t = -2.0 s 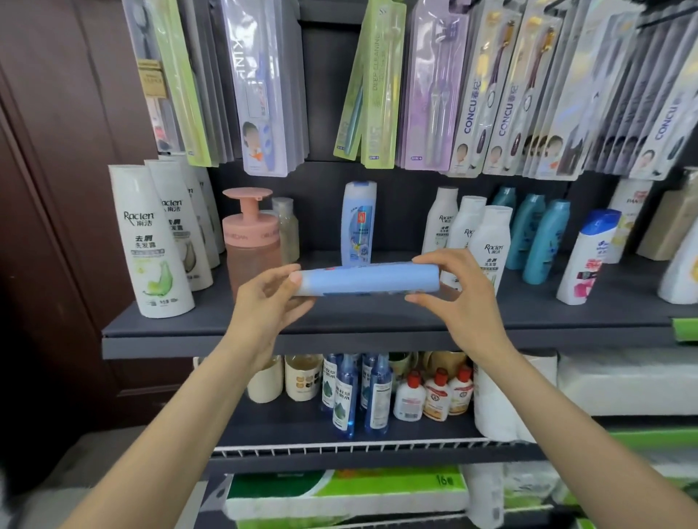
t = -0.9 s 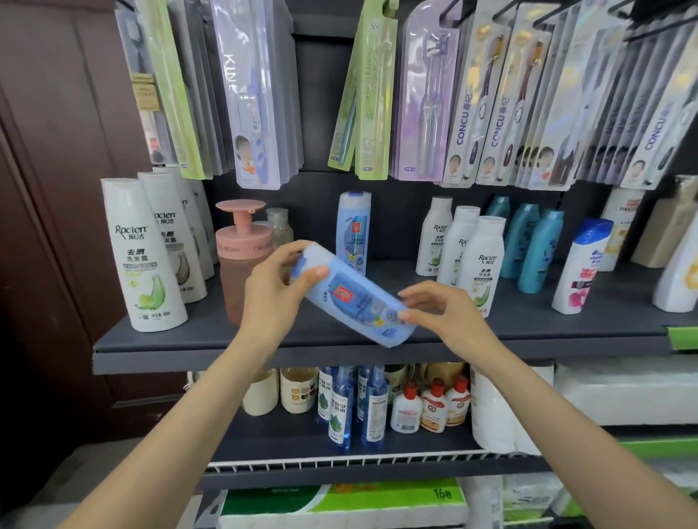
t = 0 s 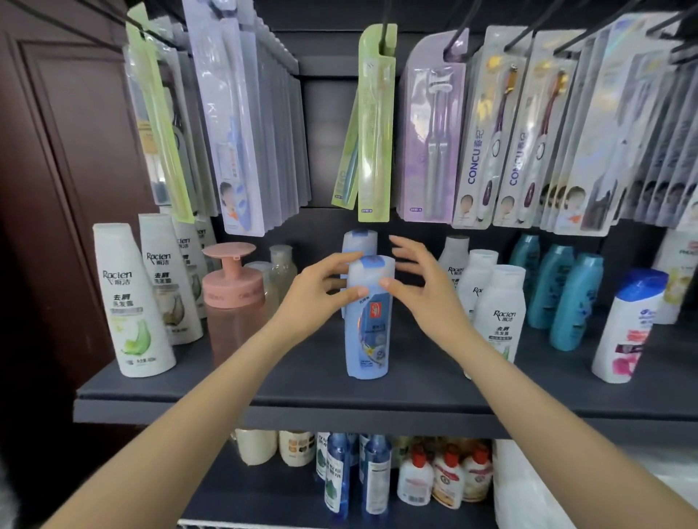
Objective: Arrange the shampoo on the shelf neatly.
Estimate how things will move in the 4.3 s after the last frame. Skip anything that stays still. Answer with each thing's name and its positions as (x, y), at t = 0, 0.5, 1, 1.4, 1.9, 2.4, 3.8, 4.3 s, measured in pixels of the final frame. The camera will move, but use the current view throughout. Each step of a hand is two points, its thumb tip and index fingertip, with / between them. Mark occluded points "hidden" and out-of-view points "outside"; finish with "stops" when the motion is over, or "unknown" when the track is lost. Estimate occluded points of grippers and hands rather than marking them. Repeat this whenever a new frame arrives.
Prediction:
light blue shampoo bottle: (358, 247) (353, 274) (348, 276) (326, 281) (251, 281) (248, 333) (227, 334) (314, 294)
left hand: (365, 290)/(365, 255) (359, 256)/(351, 222) (345, 267)/(349, 237) (322, 273)/(326, 234) (257, 270)/(236, 220) (209, 312)/(170, 269) (201, 313)/(182, 260) (313, 273)/(325, 240)
right hand: (380, 277)/(389, 236) (373, 287)/(369, 255) (370, 289)/(367, 255) (373, 289)/(369, 249) (306, 320)/(309, 265) (270, 407)/(283, 307) (264, 385)/(274, 318) (366, 280)/(367, 240)

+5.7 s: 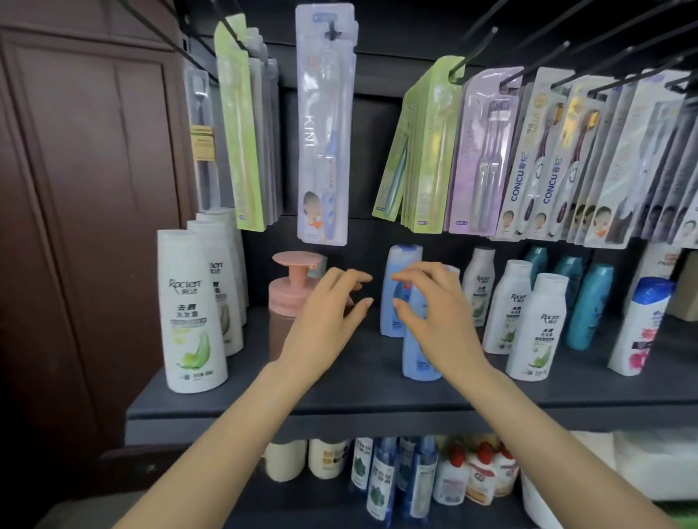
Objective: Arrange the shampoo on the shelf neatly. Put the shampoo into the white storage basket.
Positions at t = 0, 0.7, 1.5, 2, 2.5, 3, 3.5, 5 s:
pink pump bottle: (289, 309) (299, 320) (334, 353) (628, 484) outside outside outside outside
left hand: (369, 299)/(370, 277) (301, 314)/(279, 283) (335, 339)/(319, 310) (657, 473)/(584, 411) outside outside outside outside
right hand: (395, 298)/(389, 275) (289, 350)/(321, 291) (321, 389)/(363, 335) outside/(654, 459) outside outside outside outside

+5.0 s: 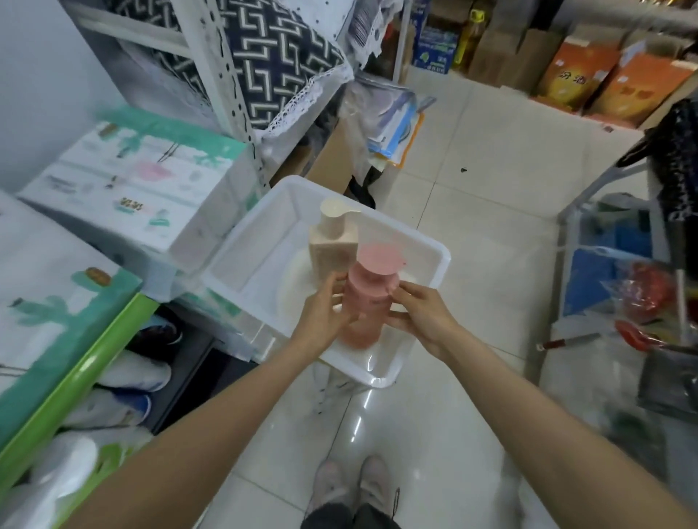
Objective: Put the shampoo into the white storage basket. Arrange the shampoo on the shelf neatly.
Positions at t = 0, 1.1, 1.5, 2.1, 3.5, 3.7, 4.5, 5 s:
pink pump bottle: (369, 297) (352, 298) (352, 298) hidden hidden hidden hidden hidden
left hand: (366, 315)/(354, 278) (287, 371)/(283, 363) outside unknown
right hand: (387, 285)/(377, 286) (345, 365)/(343, 353) outside unknown

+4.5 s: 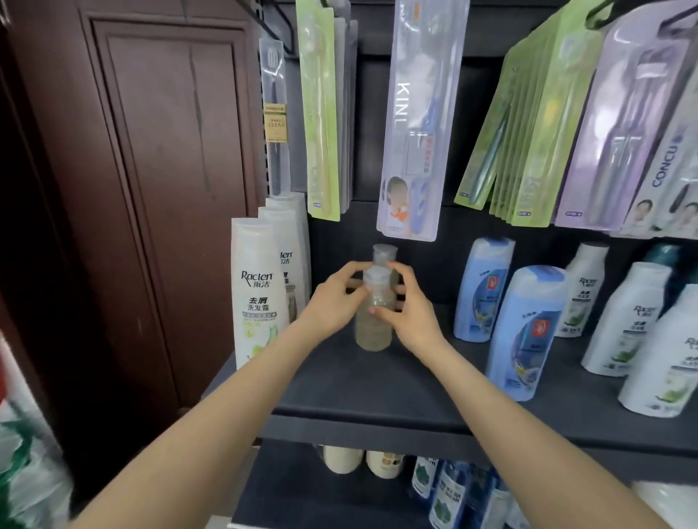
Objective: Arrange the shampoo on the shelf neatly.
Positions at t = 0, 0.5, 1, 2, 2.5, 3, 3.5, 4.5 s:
small clear bottle: (375, 310) (391, 329) (400, 337) (392, 339) (381, 331) (384, 328) (382, 314) (390, 301)
left hand: (367, 286)/(377, 265) (374, 300)/(368, 290) (353, 344)/(356, 307) (346, 326)/(351, 303) (366, 280)/(365, 275) (404, 289)/(400, 267) (392, 287)/(384, 263) (389, 293)/(385, 264)
right hand: (369, 309)/(383, 262) (383, 349)/(397, 303) (428, 365)/(428, 308) (439, 309)/(427, 340) (396, 368)/(404, 320) (384, 326)/(396, 287) (378, 315)/(391, 284) (378, 275)/(393, 241)

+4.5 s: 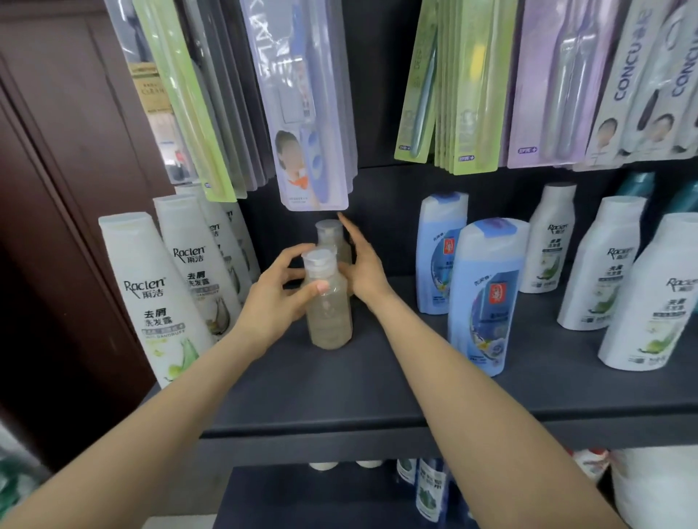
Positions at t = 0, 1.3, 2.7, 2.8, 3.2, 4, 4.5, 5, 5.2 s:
small clear bottle: (334, 244) (355, 305) (253, 369) (259, 368) (274, 363) (289, 325) (342, 322) (371, 288) (365, 286)
left hand: (327, 279)/(319, 245) (328, 282)/(305, 239) (272, 370)/(246, 299) (266, 371)/(251, 316) (276, 376)/(257, 317) (266, 319)/(295, 325) (285, 303)/(290, 295) (332, 288)/(325, 252) (331, 291)/(325, 255)
right hand: (323, 258)/(337, 216) (353, 277)/(375, 217) (367, 354)/(368, 289) (371, 349)/(369, 290) (383, 313)/(366, 287) (363, 265)/(356, 266) (370, 267)/(376, 237) (380, 260)/(369, 236) (369, 264)/(367, 230)

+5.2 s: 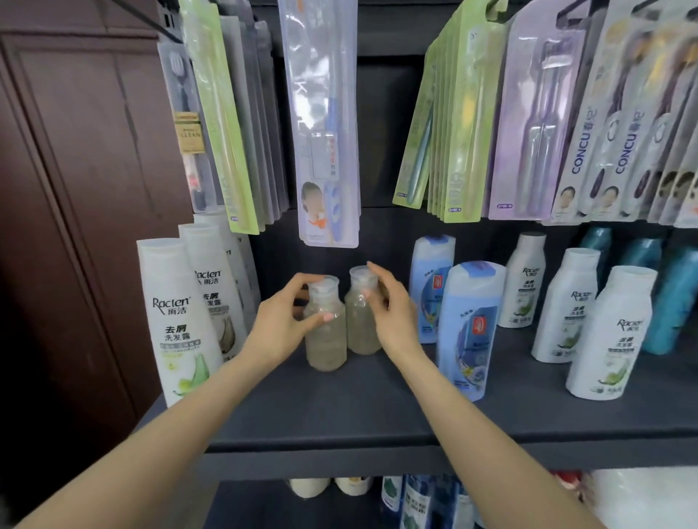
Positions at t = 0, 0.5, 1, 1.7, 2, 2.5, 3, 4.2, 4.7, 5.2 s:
small clear bottle: (325, 325) (340, 321) (334, 323) (319, 327) stops
small clear bottle: (363, 312) (348, 290) (327, 276) stops
white Racien shampoo bottle: (179, 323) (179, 323) (179, 323) (179, 323) (179, 323) (153, 336) (104, 362) outside outside (5, 336)
left hand: (333, 315)/(331, 282) (335, 313)/(333, 279) (332, 314)/(328, 278) (309, 306)/(304, 290) (192, 299)/(184, 270) (111, 291)/(111, 233) (45, 299)/(35, 253) outside outside outside
right hand: (367, 291)/(366, 261) (349, 296)/(357, 271) (328, 292)/(335, 265) (343, 281)/(333, 275) (250, 290)/(238, 268) (136, 303)/(146, 256) (65, 342)/(73, 303) outside/(33, 326) outside outside

